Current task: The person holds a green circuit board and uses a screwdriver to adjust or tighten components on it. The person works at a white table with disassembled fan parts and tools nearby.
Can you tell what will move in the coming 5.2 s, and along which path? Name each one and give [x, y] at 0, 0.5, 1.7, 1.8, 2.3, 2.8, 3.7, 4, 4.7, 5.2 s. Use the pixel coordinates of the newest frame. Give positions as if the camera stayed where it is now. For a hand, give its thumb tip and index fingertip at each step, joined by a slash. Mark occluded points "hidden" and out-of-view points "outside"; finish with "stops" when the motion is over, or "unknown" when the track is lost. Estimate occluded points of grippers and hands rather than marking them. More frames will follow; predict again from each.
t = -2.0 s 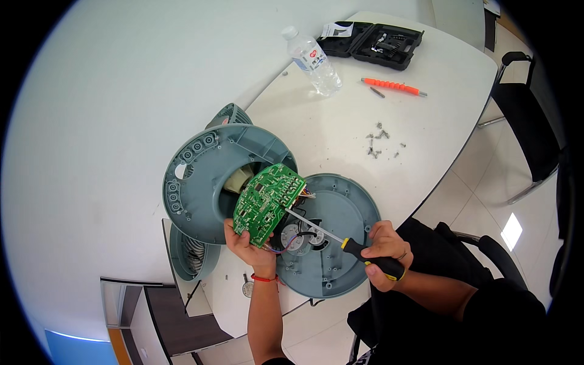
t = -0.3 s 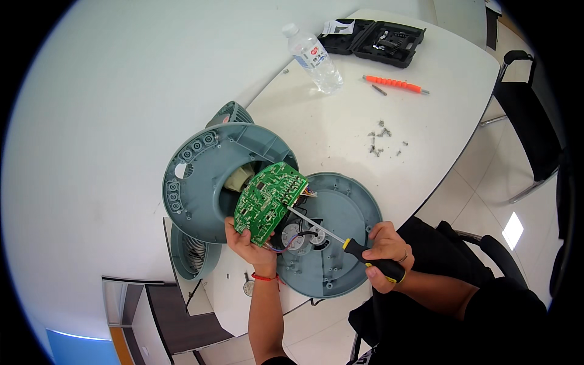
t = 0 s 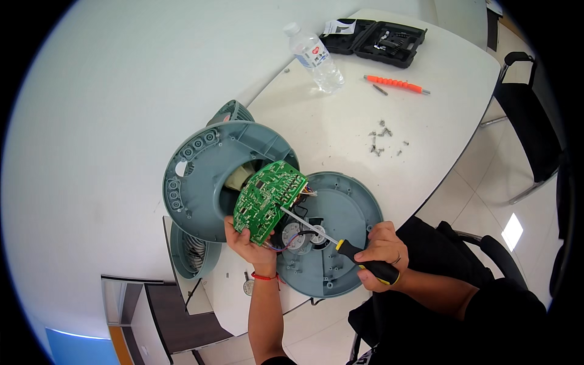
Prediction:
black and yellow screwdriver: [341, 245] [339, 249] [335, 256] [332, 256] [331, 256] [341, 256] [350, 248] stops
right hand: [357, 271]/[357, 258] [355, 274]/[353, 264] [356, 278]/[352, 268] [354, 279]/[351, 267] [353, 276]/[348, 267] [363, 273]/[360, 263] [373, 266]/[371, 255] stops

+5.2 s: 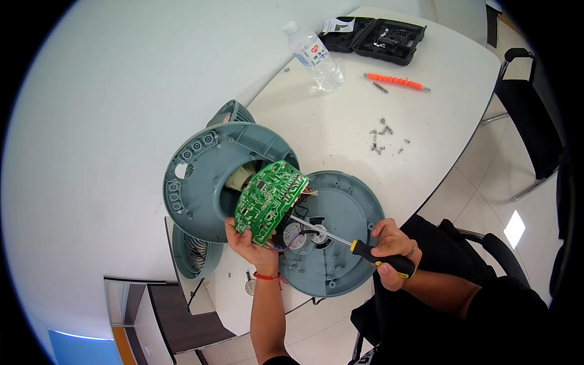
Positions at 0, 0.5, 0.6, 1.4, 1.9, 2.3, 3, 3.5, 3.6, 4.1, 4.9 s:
black and yellow screwdriver: [355, 246] [353, 247] [353, 247] [352, 253] [352, 254] [344, 253] [336, 251] [337, 243] [339, 245] [344, 244] [345, 244]
left hand: [241, 226]/[244, 222] [243, 230]/[246, 228] [244, 229]/[247, 228] [245, 228]/[248, 229] [245, 224]/[246, 222] [245, 224]/[247, 223] [248, 228]/[248, 227] [251, 232]/[248, 230] stops
right hand: [379, 266]/[376, 252] [377, 265]/[375, 251] [377, 265]/[374, 251] [378, 271]/[374, 255] [382, 273]/[374, 261] [369, 275]/[364, 261] [357, 275]/[355, 260] [355, 273]/[355, 256] [356, 273]/[357, 256] [362, 271]/[362, 255] [364, 275]/[365, 252]

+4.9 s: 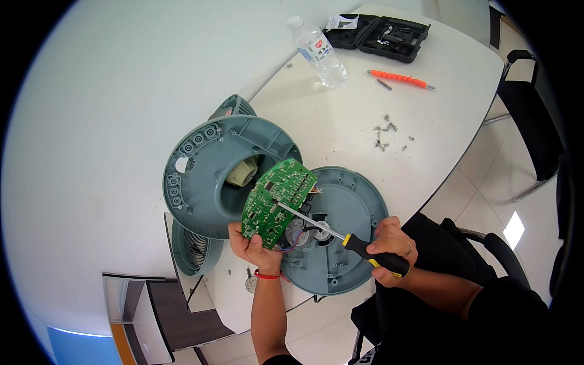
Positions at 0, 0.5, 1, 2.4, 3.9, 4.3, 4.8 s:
right hand: [368, 273]/[369, 250] [367, 274]/[367, 251] [368, 270]/[369, 248] [355, 268]/[358, 253] [358, 261]/[365, 245] [364, 262]/[368, 247] [368, 262]/[372, 248]

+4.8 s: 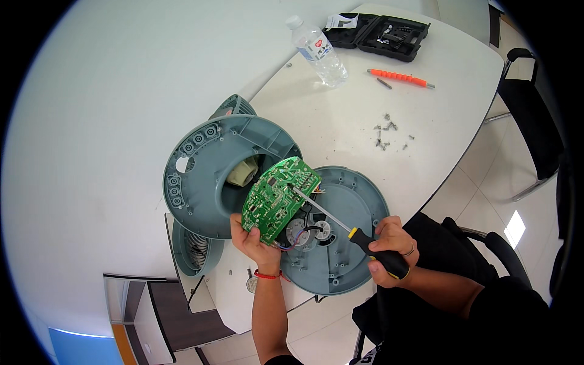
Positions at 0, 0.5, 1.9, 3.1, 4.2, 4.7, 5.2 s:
black and yellow screwdriver: [353, 234] [353, 237] [346, 249] [342, 245] [342, 238] [340, 235] [346, 231]
right hand: [369, 261]/[373, 247] [370, 263]/[374, 249] [367, 271]/[367, 257] [361, 269]/[362, 255] [357, 267]/[361, 253] [354, 268]/[358, 251] [356, 264]/[362, 248]

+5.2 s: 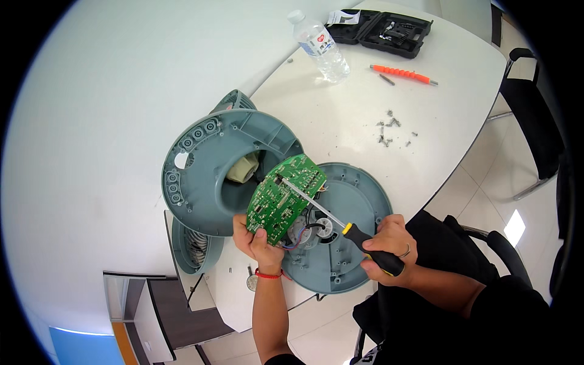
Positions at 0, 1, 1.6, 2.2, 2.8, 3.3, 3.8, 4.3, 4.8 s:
black and yellow screwdriver: [348, 229] [353, 228] [356, 232] [356, 236] [355, 239] [355, 243] [354, 242] [351, 247] [350, 247]
right hand: [358, 262]/[365, 246] [364, 260]/[370, 246] [372, 261]/[375, 247] [373, 263]/[376, 250] [374, 265]/[377, 251] [375, 268]/[376, 255] [374, 267]/[375, 254] [373, 270]/[373, 258] [372, 270]/[371, 258]

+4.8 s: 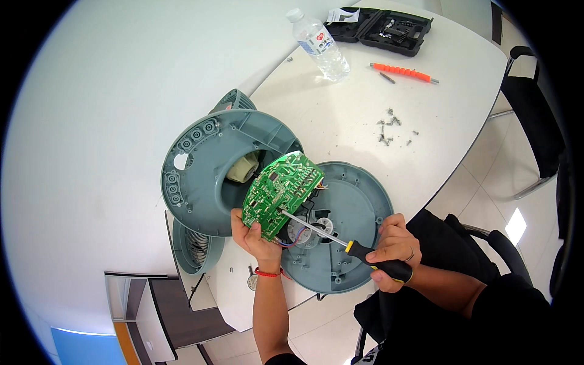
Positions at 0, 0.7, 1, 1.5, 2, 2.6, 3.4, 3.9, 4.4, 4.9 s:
black and yellow screwdriver: [350, 247] [345, 247] [343, 247] [341, 245] [343, 242] [345, 239] [342, 236] [343, 236] [345, 236] [347, 232]

